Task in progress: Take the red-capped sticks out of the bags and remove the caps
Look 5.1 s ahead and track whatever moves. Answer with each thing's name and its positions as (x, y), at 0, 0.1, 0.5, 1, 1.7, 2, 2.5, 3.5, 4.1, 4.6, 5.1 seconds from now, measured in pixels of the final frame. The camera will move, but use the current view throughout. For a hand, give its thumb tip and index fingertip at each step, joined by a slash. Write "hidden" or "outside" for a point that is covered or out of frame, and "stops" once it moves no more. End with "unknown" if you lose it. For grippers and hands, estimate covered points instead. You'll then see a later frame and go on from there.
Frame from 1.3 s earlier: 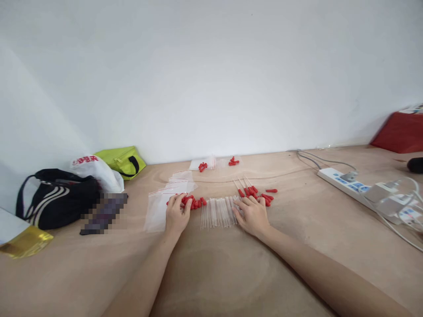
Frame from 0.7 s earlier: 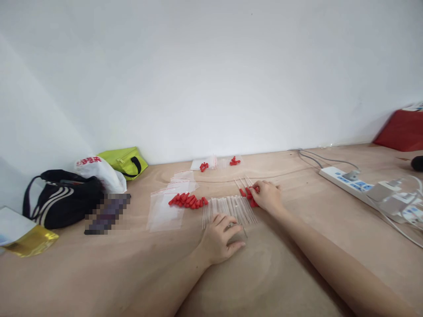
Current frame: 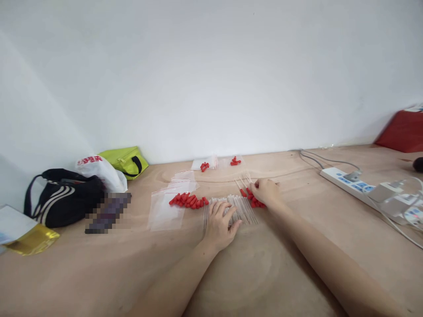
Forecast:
clear stick: hidden hidden (228, 222) (201, 219) (210, 209) hidden hidden hidden hidden hidden hidden
red cap: hidden hidden (239, 220) (254, 209) (270, 187) hidden hidden (273, 193) stops
clear stick: hidden hidden hidden hidden hidden hidden hidden (223, 220) (224, 224) (206, 209) (210, 210)
red cap: hidden hidden hidden hidden hidden hidden hidden (234, 220) (234, 223) (265, 187) (270, 187)
left hand: (239, 221)/(238, 210) (234, 218)/(233, 207) (224, 222)/(227, 218) (203, 221)/(205, 223) (208, 210)/(215, 203) (214, 216)/(215, 207) (208, 208)/(210, 206) (221, 221)/(224, 221) (219, 220)/(219, 224) (203, 208)/(210, 199) (213, 220)/(214, 208)
right hand: (252, 186)/(255, 192) (249, 189)/(252, 194) (240, 221)/(238, 216) (254, 212)/(251, 212) (272, 188)/(275, 191) (272, 191)/(272, 193) (257, 187)/(259, 190) (234, 222)/(232, 216) (238, 223)/(237, 222) (266, 189)/(267, 186) (271, 189)/(273, 191)

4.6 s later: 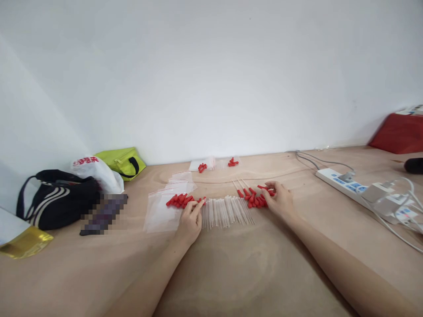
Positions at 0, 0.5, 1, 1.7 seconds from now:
red-capped clear stick: hidden hidden (259, 190) (239, 208)
left hand: (200, 209)/(207, 200) (210, 220)/(211, 209) (213, 237)/(212, 206) (206, 216)/(207, 200)
right hand: (263, 190)/(264, 187) (268, 189)/(270, 191) (259, 188)/(261, 191) (241, 206)/(238, 203)

